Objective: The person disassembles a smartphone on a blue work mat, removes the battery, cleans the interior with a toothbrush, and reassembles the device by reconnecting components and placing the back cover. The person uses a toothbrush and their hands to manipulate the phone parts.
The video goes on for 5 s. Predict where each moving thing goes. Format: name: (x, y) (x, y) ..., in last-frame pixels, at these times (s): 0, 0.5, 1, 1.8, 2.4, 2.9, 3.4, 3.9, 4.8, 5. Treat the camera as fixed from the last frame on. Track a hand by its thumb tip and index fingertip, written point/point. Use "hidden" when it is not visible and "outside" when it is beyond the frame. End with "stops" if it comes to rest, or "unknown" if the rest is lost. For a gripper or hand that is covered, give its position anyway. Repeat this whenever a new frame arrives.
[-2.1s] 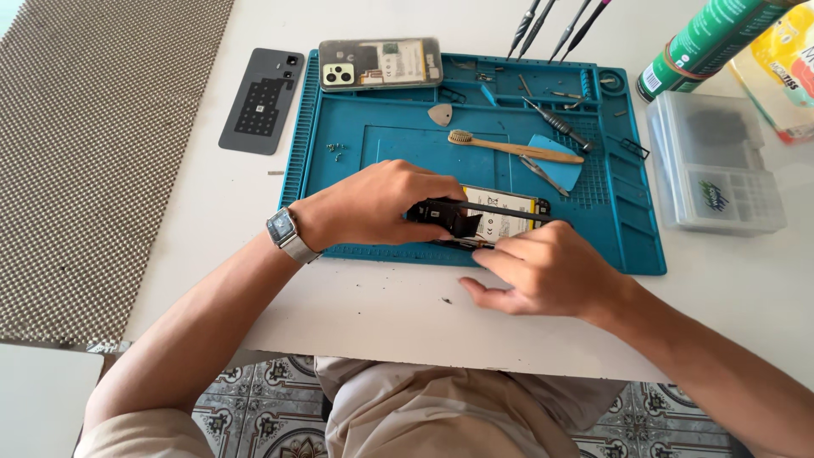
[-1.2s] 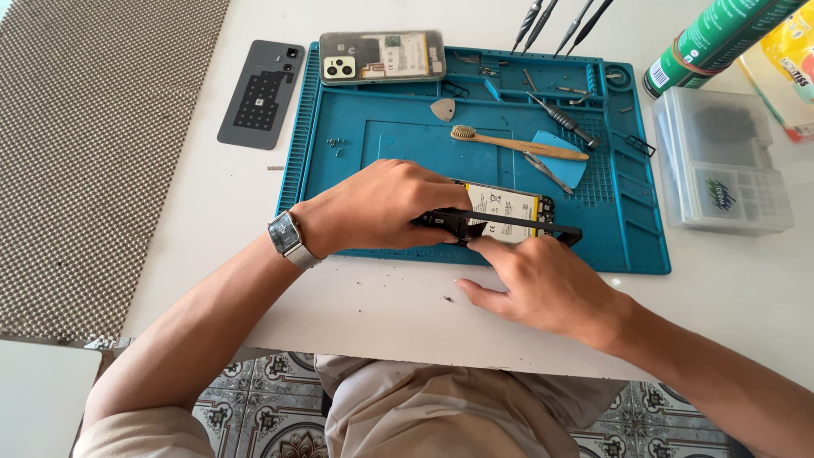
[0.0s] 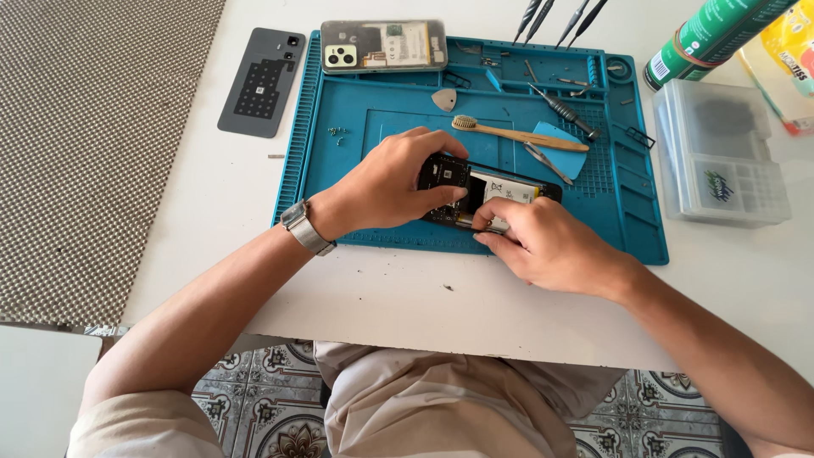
left hand: (457, 196)/(459, 157) (456, 193)/(457, 155) (453, 191)/(452, 151) (451, 195)/(451, 158) (452, 193)/(451, 158) (451, 190)/(451, 158) (451, 193)/(455, 158) (436, 234)/(450, 157) (441, 220)/(451, 151) (441, 223)/(452, 154)
right hand: (481, 243)/(481, 229) (480, 240)/(475, 224) (477, 244)/(477, 229) (477, 245)/(473, 235) (481, 242)/(476, 237) (479, 239)/(477, 181) (480, 238)/(482, 162) (482, 234)/(482, 163) (500, 235)/(485, 174) (499, 236)/(487, 175)

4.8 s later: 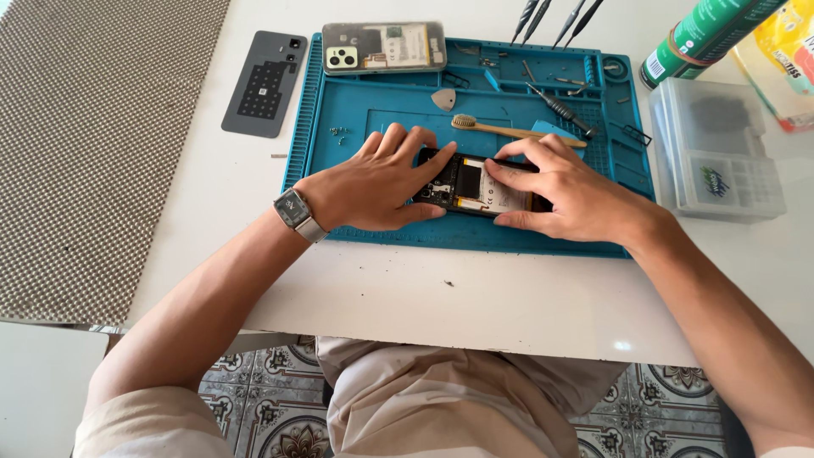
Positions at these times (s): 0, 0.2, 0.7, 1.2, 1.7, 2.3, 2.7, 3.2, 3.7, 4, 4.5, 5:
left hand: (441, 216)/(449, 147) (440, 219)/(450, 151) (437, 219)/(452, 150) (437, 215)/(452, 148) (437, 214)/(453, 147) (438, 216)/(458, 148) (442, 218)/(461, 152) (438, 220)/(457, 151) (434, 216)/(441, 151) (437, 223)/(447, 149) (432, 231)/(443, 155) (436, 224)/(443, 156)
right hand: (498, 230)/(484, 170) (498, 230)/(485, 171) (499, 229)/(490, 167) (498, 226)/(489, 166) (474, 234)/(476, 209) (475, 232)/(476, 216) (476, 231)/(481, 222) (476, 236)/(478, 222) (484, 234)/(475, 219) (493, 234)/(492, 223) (494, 240)/(500, 168) (490, 238)/(494, 166)

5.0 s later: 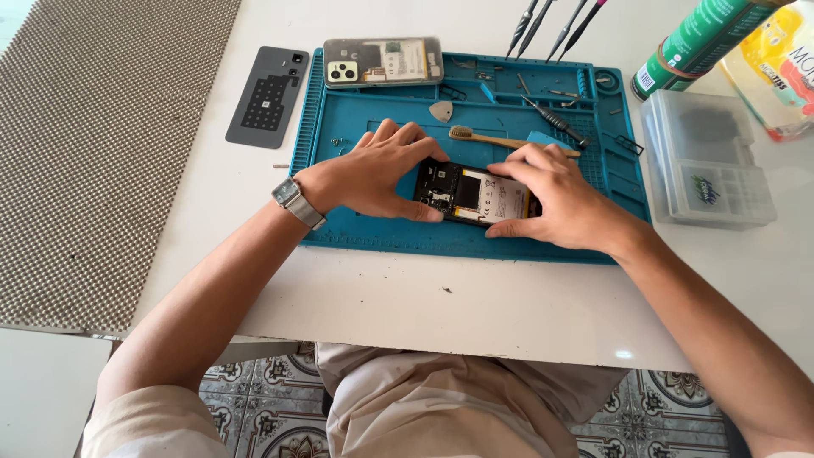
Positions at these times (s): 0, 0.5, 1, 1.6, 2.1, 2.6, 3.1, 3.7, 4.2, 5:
black phone midframe: (477, 195) (478, 193) (478, 192) (478, 193) (477, 192) (479, 189) (485, 186) (488, 158) (466, 124) (462, 132)
left hand: (437, 228)/(443, 162) (434, 230)/(438, 163) (438, 228)/(440, 159) (439, 224)/(439, 158) (443, 223)/(436, 159) (438, 230)/(437, 158) (443, 223)/(438, 151) (452, 180)/(447, 115) (437, 133)/(420, 94) (438, 144)/(421, 95)
right hand: (490, 242)/(493, 172) (492, 236)/(491, 168) (492, 236)/(491, 169) (497, 236)/(490, 171) (499, 232)/(491, 165) (503, 233)/(490, 170) (506, 225)/(496, 166) (511, 195)/(510, 147) (469, 217)/(470, 206) (453, 211)/(455, 210)

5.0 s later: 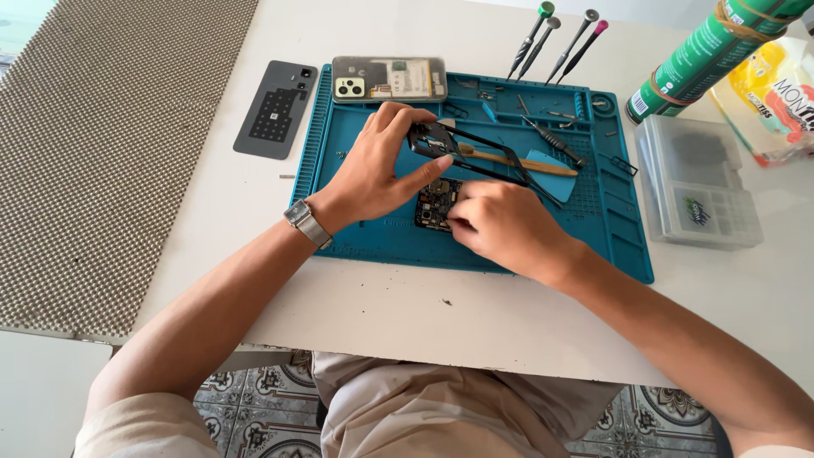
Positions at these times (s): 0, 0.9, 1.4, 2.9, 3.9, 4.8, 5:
black phone midframe: (468, 153) (450, 152) (431, 135) stops
bamboo toothbrush: (516, 162) (516, 162) (516, 162) (571, 172) (570, 173) (568, 177) (566, 210)
left hand: (444, 164)/(429, 116) (421, 189)/(410, 126) (410, 190)/(392, 105) (454, 257)/(452, 175) (455, 247)/(461, 180) stops
right hand: (457, 228)/(458, 227) (561, 166)/(569, 166) (551, 171)/(549, 159) (595, 139)/(611, 166) (588, 144)/(609, 172) (587, 147)/(600, 166) (577, 181)/(596, 187)

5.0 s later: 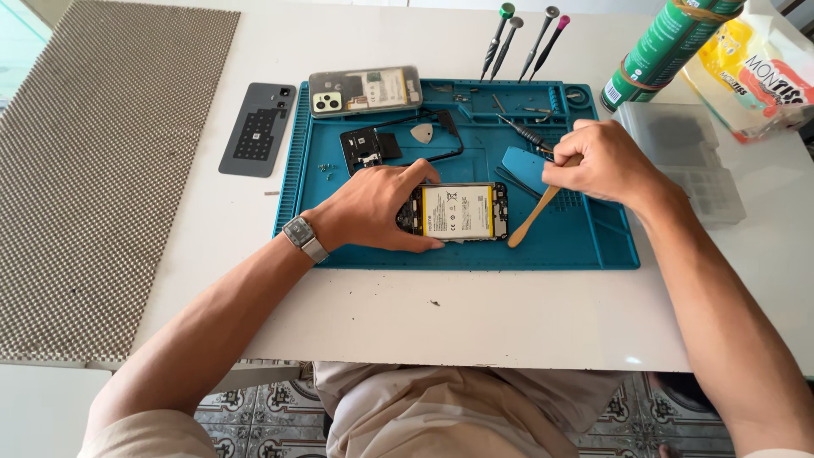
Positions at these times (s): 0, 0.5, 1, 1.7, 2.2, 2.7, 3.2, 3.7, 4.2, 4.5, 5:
bamboo toothbrush: (544, 201) (556, 160) (571, 164) (554, 160) (504, 180) (571, 150) (550, 143) (540, 162) (543, 161) (543, 161) (543, 171)
left hand: (434, 247)/(431, 183) (437, 246)/(432, 182) (438, 246)/(434, 184) (432, 252)/(434, 184) (435, 230)/(438, 187) (434, 227)/(449, 189) (430, 253)/(443, 172) (436, 246)/(449, 167) (383, 168)/(367, 109) stops
right hand: (552, 172)/(571, 176) (574, 128)/(593, 145) (587, 130)/(605, 146) (574, 126)/(591, 145) (525, 145)/(548, 169) (597, 114)/(614, 135) (562, 137)/(588, 146) (554, 165)/(571, 161) (563, 148)/(568, 147) (558, 154)/(560, 149) (545, 162)/(547, 155)

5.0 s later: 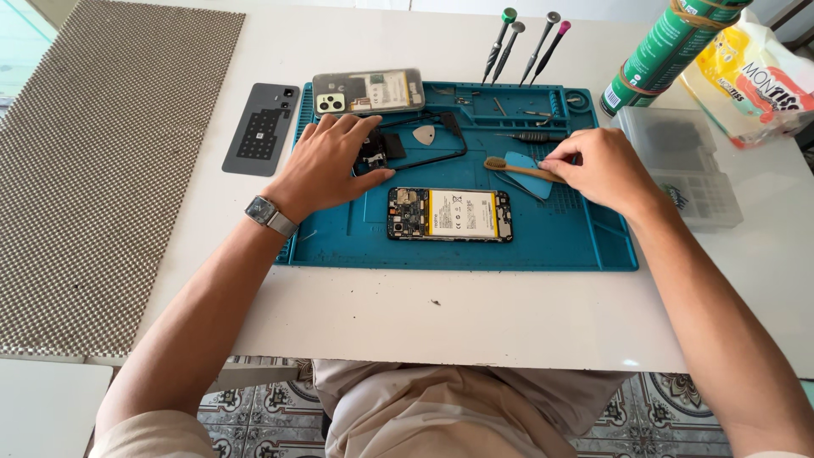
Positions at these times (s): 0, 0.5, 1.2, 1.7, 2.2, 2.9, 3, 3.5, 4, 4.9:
black phone midframe: (404, 142) (404, 142) (404, 142) (404, 142) (412, 148) (414, 64) (415, 64) (416, 69) (464, 121) (461, 140)
thin black cable: hidden (553, 142) (465, 223) (470, 215) (462, 201) (479, 195) (480, 196) (473, 191) (471, 197) (463, 197)
left hand: (387, 177)/(374, 119) (391, 178)/(378, 116) (429, 212)/(432, 192) (414, 203)/(414, 187) (378, 184)/(362, 120) (348, 96)/(380, 118) (344, 95)/(383, 114) (339, 89)/(392, 127) (405, 182)/(393, 117) (414, 190)/(405, 124)
right hand: (547, 167)/(549, 160) (557, 134)/(566, 136) (473, 216)/(475, 207) (476, 215)/(468, 207) (477, 210)/(467, 195) (482, 204)/(472, 188) (483, 205)/(472, 189) (482, 202)/(472, 186) stops

